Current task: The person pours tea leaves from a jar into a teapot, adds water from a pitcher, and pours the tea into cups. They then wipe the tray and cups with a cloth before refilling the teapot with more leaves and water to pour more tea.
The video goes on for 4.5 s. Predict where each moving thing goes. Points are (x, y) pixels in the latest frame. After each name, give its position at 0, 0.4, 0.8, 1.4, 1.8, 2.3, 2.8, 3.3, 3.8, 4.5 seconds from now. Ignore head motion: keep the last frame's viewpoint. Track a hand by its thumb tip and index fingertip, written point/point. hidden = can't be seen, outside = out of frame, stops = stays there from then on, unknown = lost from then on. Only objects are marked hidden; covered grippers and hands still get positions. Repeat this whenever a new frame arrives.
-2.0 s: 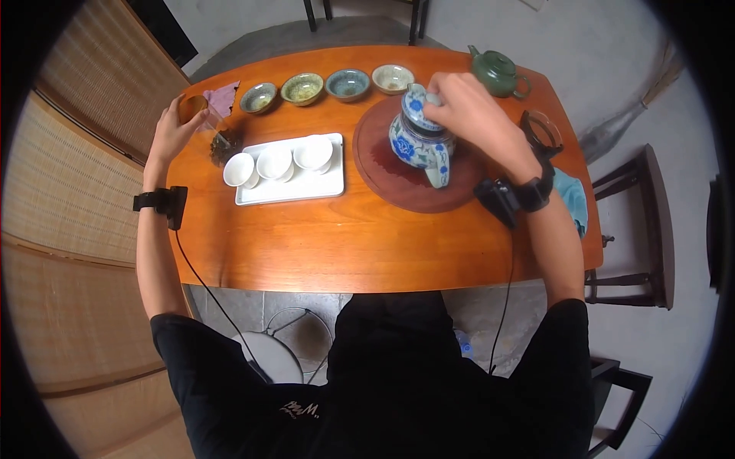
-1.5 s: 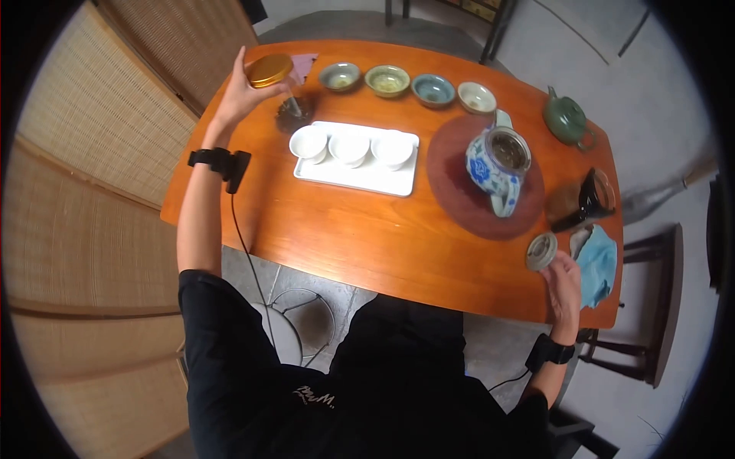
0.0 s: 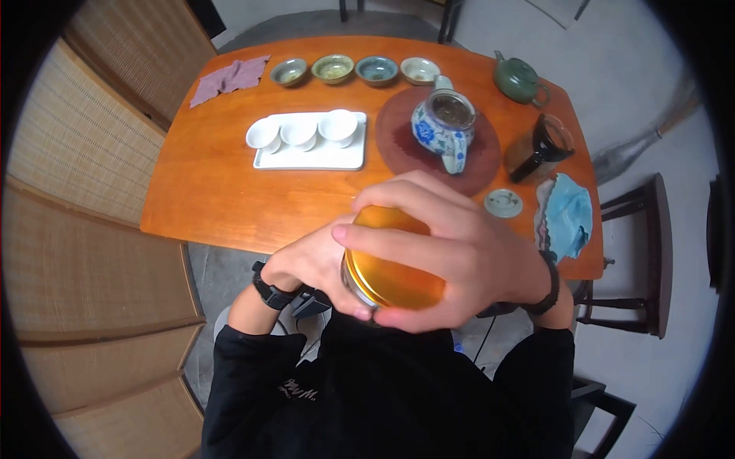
clear jar of tea leaves: (356, 289) (404, 58) (398, 65) (402, 66) (360, 91) (353, 263) (350, 271) (347, 279) (344, 287) (287, 221)
gold jar lid: (396, 259) (524, 255) (520, 264) (511, 256) (550, 170) (340, 232) (331, 300) (352, 265) (364, 275) (291, 226)
left hand: (371, 323)/(416, 241) (411, 92)/(432, 13) (408, 90)/(417, 35) (403, 87)/(418, 37) (328, 69)/(360, 17) (333, 284)/(357, 192) (303, 318)/(363, 267) (334, 314)/(375, 223) (311, 305)/(380, 229) (337, 270)/(284, 156)
right hand: (386, 309)/(353, 232) (519, 284)/(518, 223) (521, 286)/(519, 240) (513, 276)/(508, 233) (535, 212)/(554, 113) (349, 276)/(292, 233) (348, 350)/(303, 339) (365, 320)/(297, 280) (400, 319)/(344, 337) (268, 253)/(261, 223)

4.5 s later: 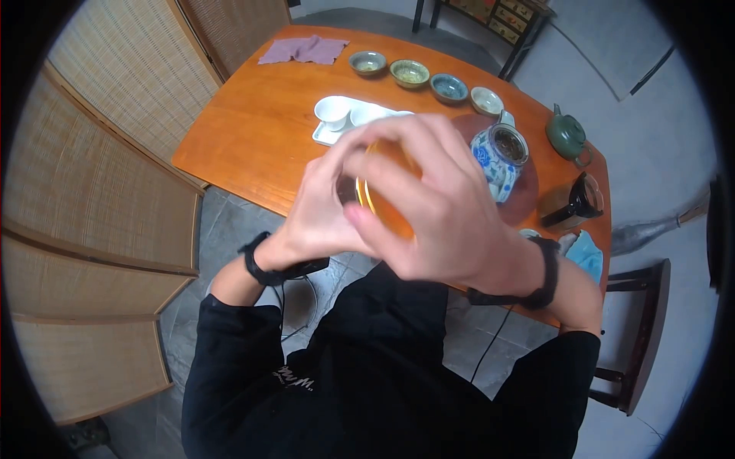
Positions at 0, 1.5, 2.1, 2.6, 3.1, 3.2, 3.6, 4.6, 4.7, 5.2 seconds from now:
clear jar of tea leaves: (350, 193) (355, 46) (307, 65) (307, 59) stops
gold jar lid: (388, 190) (319, 1) (285, 37) (297, 32) stops
glass pitcher with black handle: (571, 202) (571, 202) (577, 202) (580, 205) (589, 193) (587, 184) (563, 170) (552, 165) stops
left hand: (403, 247)/(389, 130) (340, 32)/outside (305, 52)/(270, 28) (319, 35)/(316, 37) (502, 192)/(504, 192) stops
right hand: (358, 208)/(365, 177) (461, 159)/(505, 108) (562, 212)/(557, 212) (584, 220)/(577, 223) (612, 209)/(605, 207) (611, 196)/(604, 197) (586, 175)/(581, 175) (560, 160)/(566, 162) stops

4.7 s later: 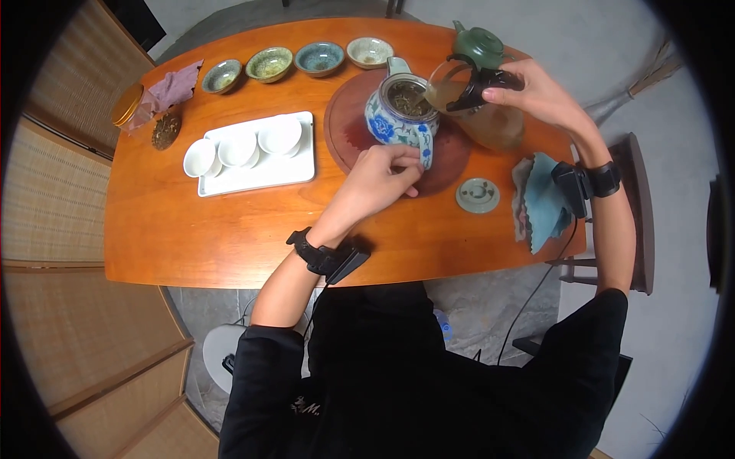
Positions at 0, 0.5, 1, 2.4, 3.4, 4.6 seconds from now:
glass pitcher with black handle: (475, 102) (474, 102) (477, 103) (533, 130) (517, 121) (480, 95)
left hand: (415, 169)/(419, 163) (417, 167)/(420, 162) (415, 169)/(421, 164) (422, 166)/(421, 152) (424, 168)/(424, 151) (424, 172)/(431, 153)
right hand: (483, 94)/(493, 93) (480, 91)/(493, 91) (476, 92)/(488, 89) (551, 134)/(546, 144) (538, 126)/(532, 124) (487, 91)/(489, 81)

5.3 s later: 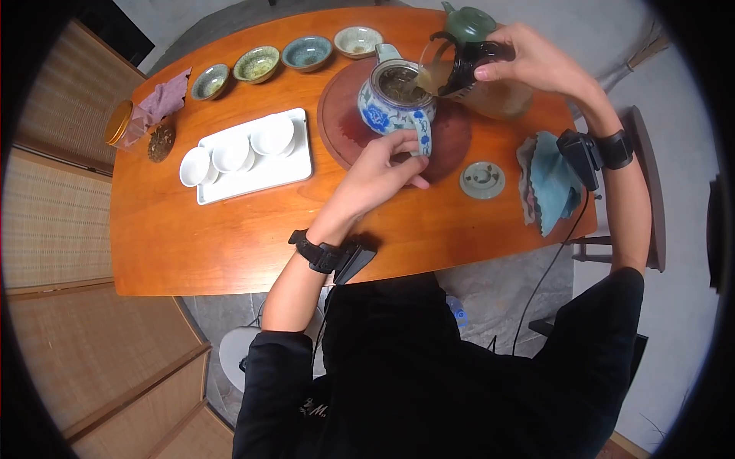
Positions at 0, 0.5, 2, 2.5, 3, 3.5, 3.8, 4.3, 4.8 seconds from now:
blue and white teapot lid: (482, 180) (482, 180) (473, 178) (504, 121) (400, 75) (396, 86) (407, 88) stops
blue and white floral teapot: (396, 100) (396, 100) (396, 100) (396, 100) (396, 100) (396, 100) (396, 100) (413, 99) (441, 55)
glass pitcher with black handle: (473, 76) (472, 85) (529, 105) stops
left hand: (423, 160)/(429, 140) (423, 159)/(428, 140) (423, 158)/(426, 140) (425, 160)/(430, 141) (424, 161)/(429, 141) (424, 161)/(428, 141) (392, 155)/(401, 148) (278, 261)/(283, 260) (262, 257)/(268, 256)
right hand: (479, 71)/(484, 61) (490, 74)/(487, 72) (455, 200)/(483, 151) (481, 136)/(505, 93) (405, 107)/(391, 54) (406, 82)/(388, 66) (443, 85)/(457, 86) (456, 106)/(454, 114) (493, 55)/(497, 75)

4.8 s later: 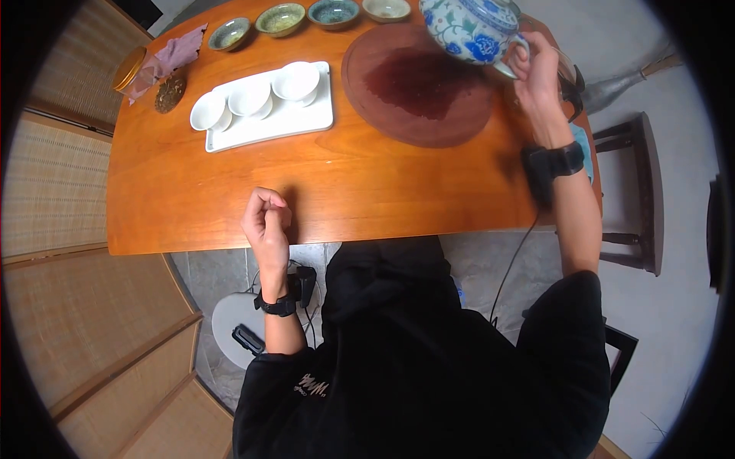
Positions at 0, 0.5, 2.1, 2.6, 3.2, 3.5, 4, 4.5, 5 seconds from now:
blue and white floral teapot: (471, 26) (416, 65) (372, 49) (371, 50) (383, 70) (383, 49) (332, 41) (317, 39) (311, 41)
right hand: (523, 32)/(525, 50) (471, 44)/(466, 57) outside/(410, 15) outside/(411, 13) (422, 34)/(430, 50) (424, 15)/(433, 31) outside outside outside

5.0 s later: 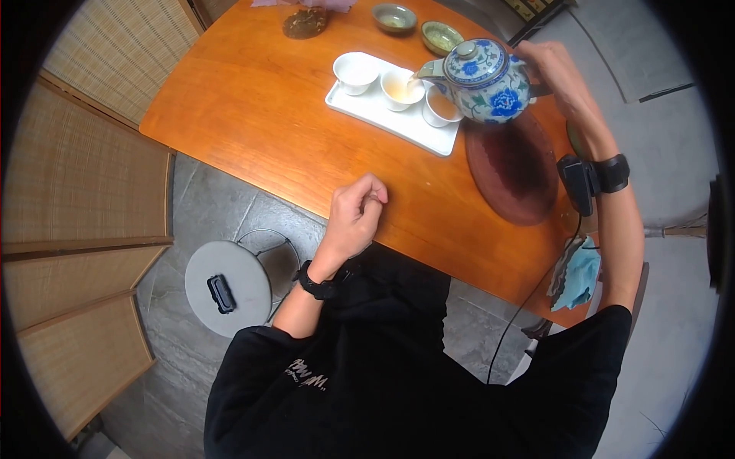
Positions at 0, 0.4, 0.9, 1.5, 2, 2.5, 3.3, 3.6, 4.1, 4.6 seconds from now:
blue and white floral teapot: (483, 85) (484, 84) (479, 80) (477, 85) (485, 90) (448, 66) (427, 57) (428, 56) (426, 51) (412, 47)
right hand: (517, 49)/(535, 73) (517, 46)/(536, 67) (509, 33)/(530, 60) (514, 47)/(528, 71) (531, 73)/(534, 91) (498, 35)/(504, 57) (459, 11)/(480, 34) (450, 5)/(473, 31) (438, 0)/(462, 23) outside/(458, 24)

